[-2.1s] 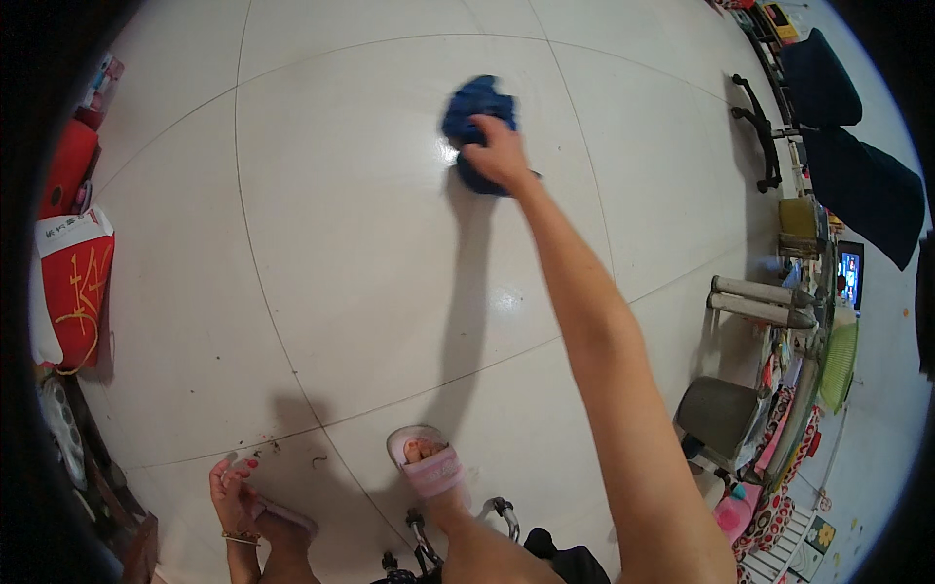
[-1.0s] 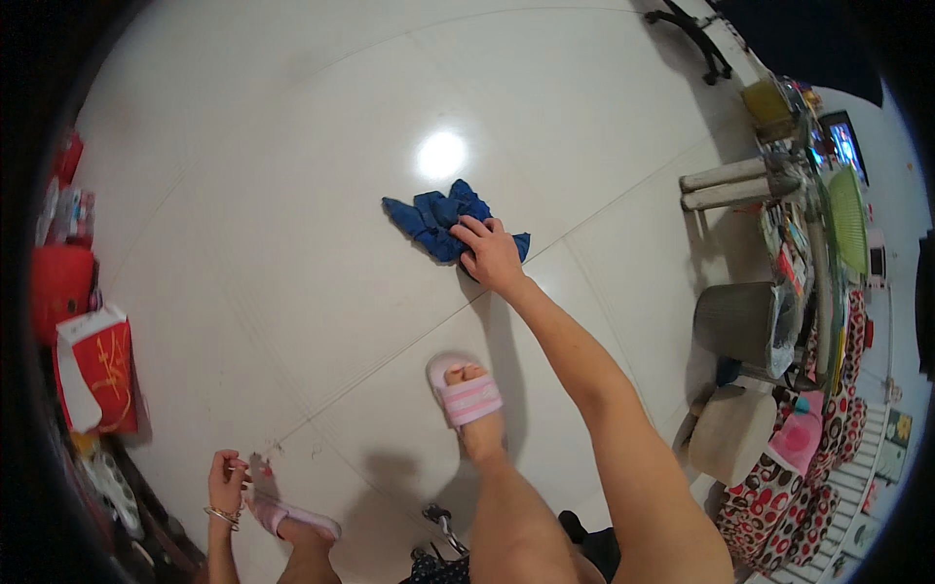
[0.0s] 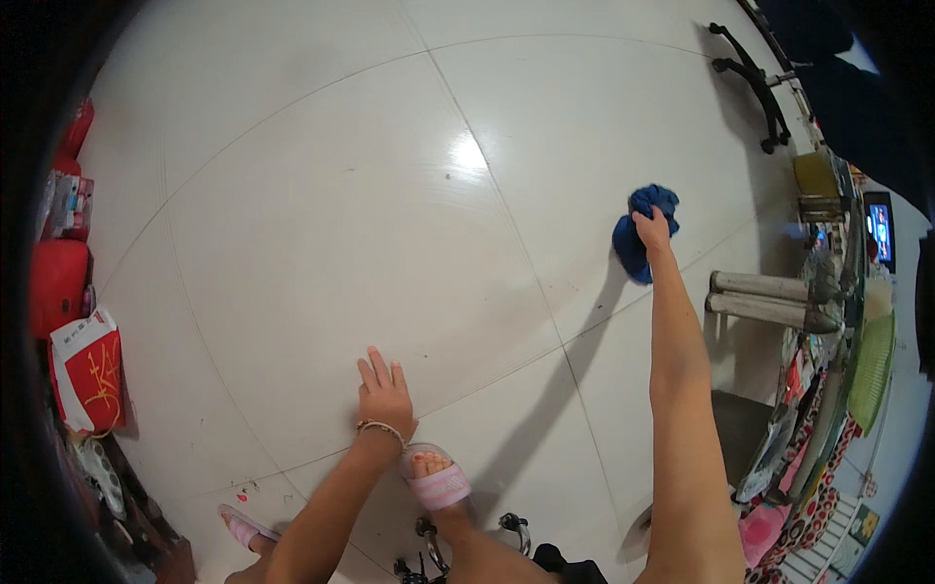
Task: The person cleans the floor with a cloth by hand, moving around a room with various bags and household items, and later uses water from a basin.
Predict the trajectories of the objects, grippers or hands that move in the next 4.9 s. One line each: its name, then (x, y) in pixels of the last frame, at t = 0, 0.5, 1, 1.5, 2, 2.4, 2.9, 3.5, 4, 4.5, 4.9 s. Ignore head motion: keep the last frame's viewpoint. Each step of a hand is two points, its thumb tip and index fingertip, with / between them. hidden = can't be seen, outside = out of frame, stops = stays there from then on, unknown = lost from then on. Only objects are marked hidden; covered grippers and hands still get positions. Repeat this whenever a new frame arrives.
blue cloth: (643, 231) (435, 137) (549, 249) (563, 319) (404, 369) (297, 434) (237, 409) (172, 418) (154, 475) (193, 524) (198, 494)
left hand: (408, 416)/(391, 365) (411, 414)/(390, 363) (409, 412)/(392, 358) (341, 406)/(328, 360) (208, 507)/(190, 483) (232, 517)/(217, 499) (258, 542)/(246, 528) (262, 558)/(265, 550) stops
right hand: (634, 213)/(651, 206) (458, 152)/(431, 140) (583, 268)/(557, 258) (560, 339)/(560, 311) (408, 402)/(405, 360) (304, 458)/(290, 422) (234, 424)/(225, 390) (182, 435)/(161, 408) (169, 487)/(157, 479) (202, 526)/(206, 532) (208, 495)/(213, 502)

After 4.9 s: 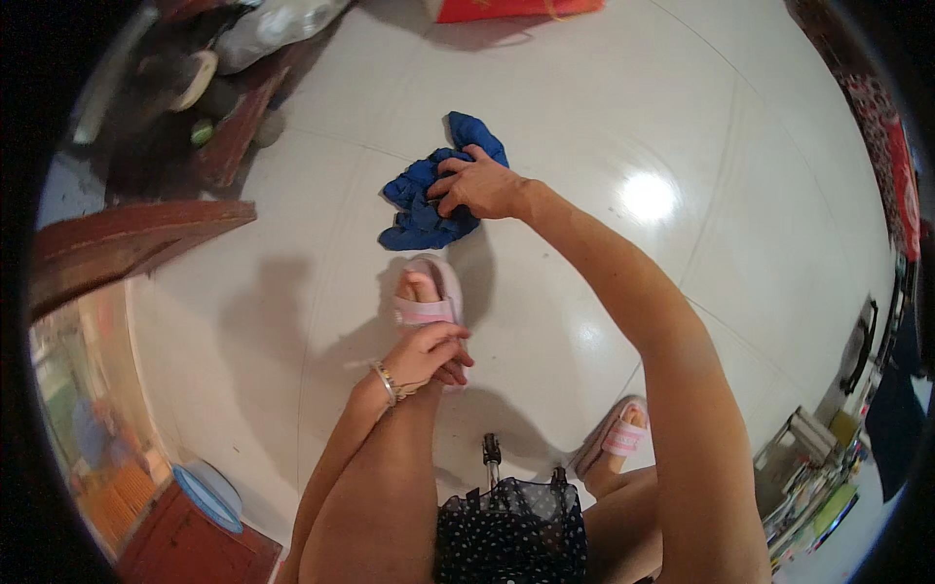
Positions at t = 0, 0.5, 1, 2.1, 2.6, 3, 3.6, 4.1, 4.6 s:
blue cloth: (438, 187) (645, 279) (680, 392) (630, 504) (727, 429) (731, 368) (662, 481) (664, 438) (684, 382)
left hand: (454, 344)/(466, 338) (459, 342)/(463, 331) (446, 314)/(449, 310) (395, 355)/(395, 346) (384, 363)/(384, 352) (409, 375)/(408, 363) (362, 378)/(363, 367) (384, 382)/(386, 370) (369, 385)/(371, 372)
right hand: (464, 206)/(447, 218) (666, 307)/(648, 302) (679, 420)/(676, 404) (637, 507)/(638, 506) (731, 427)/(739, 422) (720, 392)/(726, 373) (649, 493)/(663, 481) (668, 434)/(682, 430) (676, 404)/(684, 380)

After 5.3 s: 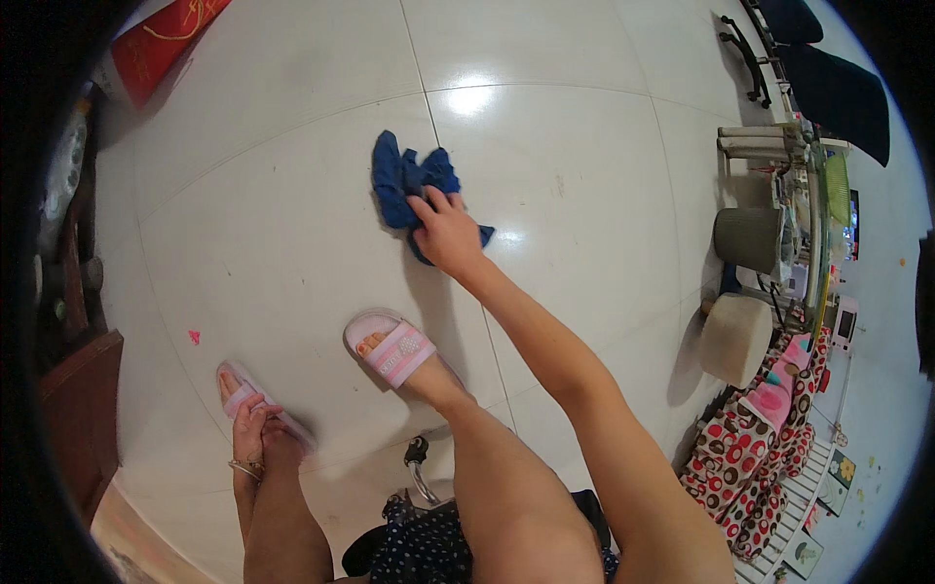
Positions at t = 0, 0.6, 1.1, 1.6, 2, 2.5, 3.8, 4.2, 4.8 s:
blue cloth: (418, 194) (573, 175) (470, 244) (613, 218) (547, 187) (558, 239) (592, 222) (502, 96) (259, 209)
right hand: (425, 227)/(416, 197) (566, 196)/(573, 176) (477, 279)/(473, 250) (614, 215)/(620, 202) (544, 214)/(546, 186) (552, 260)/(559, 235) (595, 211)/(605, 202) (500, 102)/(498, 80) (280, 221)/(264, 229)

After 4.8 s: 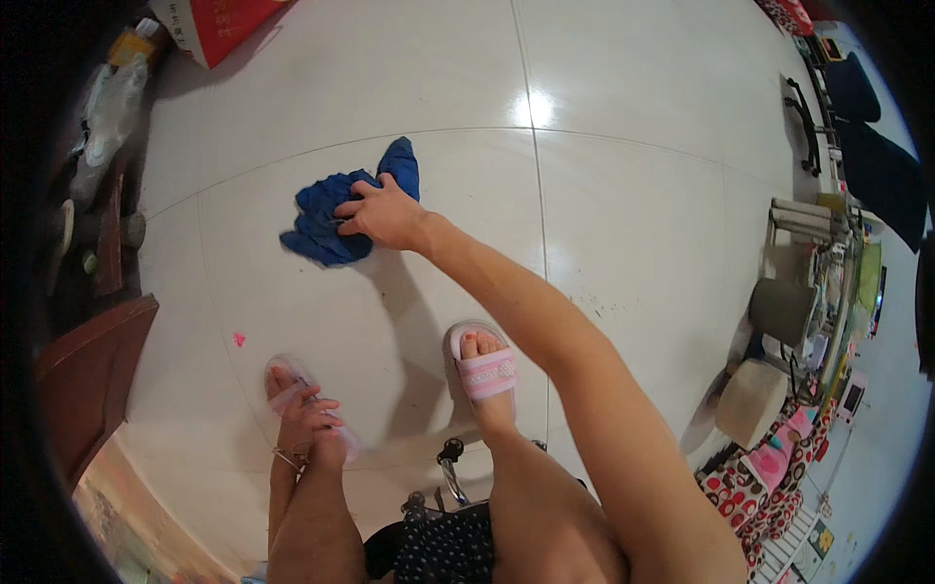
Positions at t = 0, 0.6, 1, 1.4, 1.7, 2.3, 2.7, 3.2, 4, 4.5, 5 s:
blue cloth: (348, 209) (637, 263) (624, 305) (531, 267) (491, 305) (612, 382) (514, 336) (419, 289) (252, 316) (258, 313) (266, 307)
left hand: (324, 413)/(319, 390) (301, 405)/(299, 394) (271, 421)/(273, 410) (277, 419)/(280, 408) (277, 417)/(279, 404) (279, 420)/(281, 408) (282, 423)/(284, 410) (294, 433)/(294, 423) (270, 448)/(274, 442) (261, 469)/(265, 464) (252, 491)/(256, 485)
right hand: (369, 226)/(350, 230) (644, 294)/(634, 268) (625, 306)/(632, 287) (526, 289)/(520, 261) (517, 330)/(508, 302) (613, 384)/(626, 373) (515, 352)/(525, 326) (418, 298)/(424, 269) (257, 331)/(246, 304) (265, 343)/(247, 298) (267, 327)/(252, 282)

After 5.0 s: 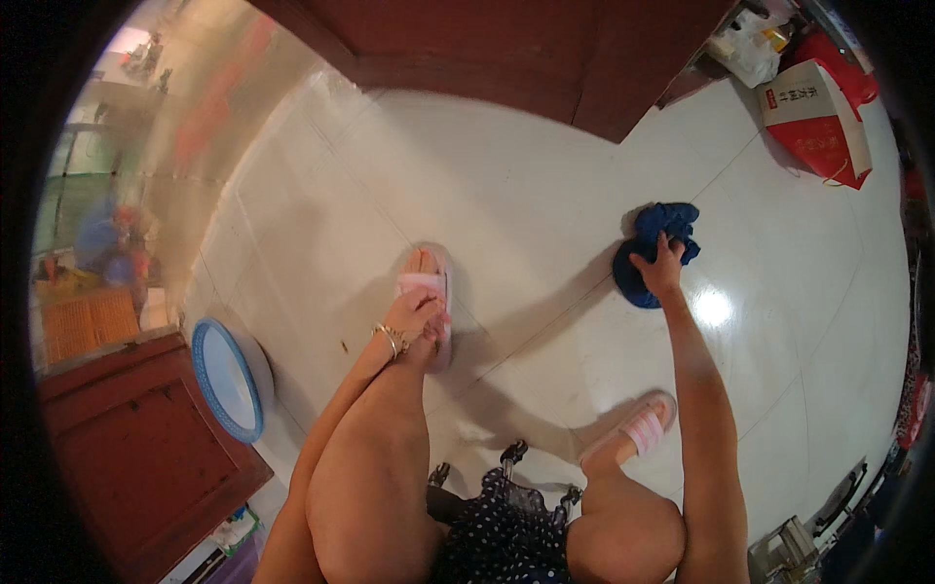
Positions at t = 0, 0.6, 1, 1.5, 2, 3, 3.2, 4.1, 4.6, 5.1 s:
blue cloth: (654, 251) (664, 251) (663, 248) (658, 250) (534, 192) (253, 243) (274, 273) (364, 166) (295, 333) (379, 380)
blue plastic basin: (232, 378) (232, 378) (232, 378) (232, 378) (232, 378) (248, 381) (243, 384) (226, 369) (212, 356) (249, 347)
left hand: (435, 298)/(441, 299) (351, 313)/(363, 306) (266, 366)/(272, 360) (255, 394)/(262, 390) (288, 391)/(297, 387) (263, 462)/(281, 448) (270, 457)/(282, 453) (256, 439)/(263, 438) (230, 414)/(238, 414) (241, 396)/(250, 393)
right hand: (637, 257)/(666, 230) (648, 253)/(676, 229) (637, 251)/(668, 227) (635, 259)/(665, 230) (511, 207)/(538, 166) (268, 255)/(254, 253) (297, 275)/(280, 278) (362, 181)/(360, 162) (294, 353)/(288, 347) (365, 382)/(363, 388)

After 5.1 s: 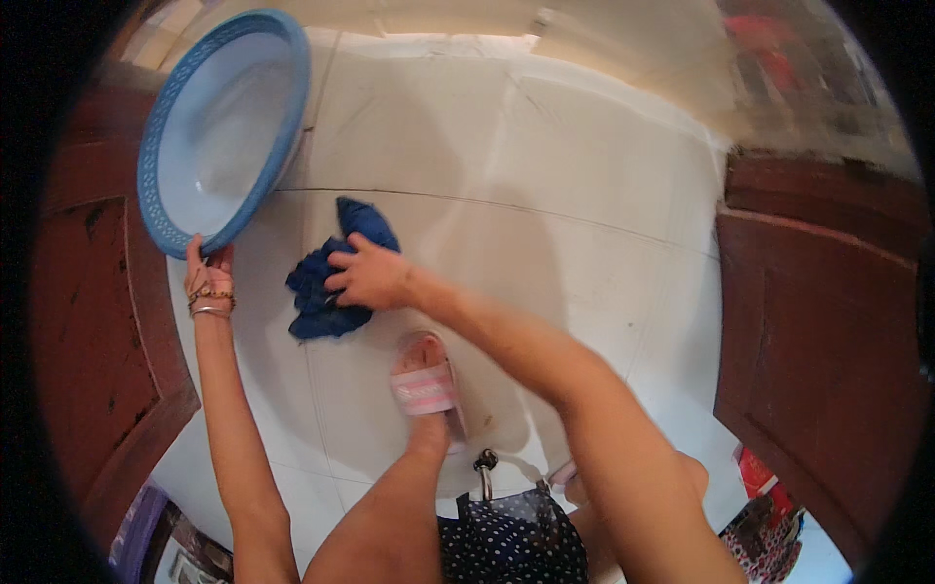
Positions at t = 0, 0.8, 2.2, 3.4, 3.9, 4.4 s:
blue cloth: (339, 272) (647, 352) (380, 224) (436, 336) (470, 308) (269, 188)
left hand: (173, 185)/(183, 186) (264, 290)/(271, 275) (275, 434)/(270, 417) (272, 442)/(269, 430) (272, 432)/(270, 420) (268, 422)/(267, 411)
right hand: (323, 264)/(315, 267) (635, 356)/(651, 342) (364, 232)/(376, 216) (476, 357)/(446, 348) (456, 311)/(468, 286) (247, 193)/(264, 167)

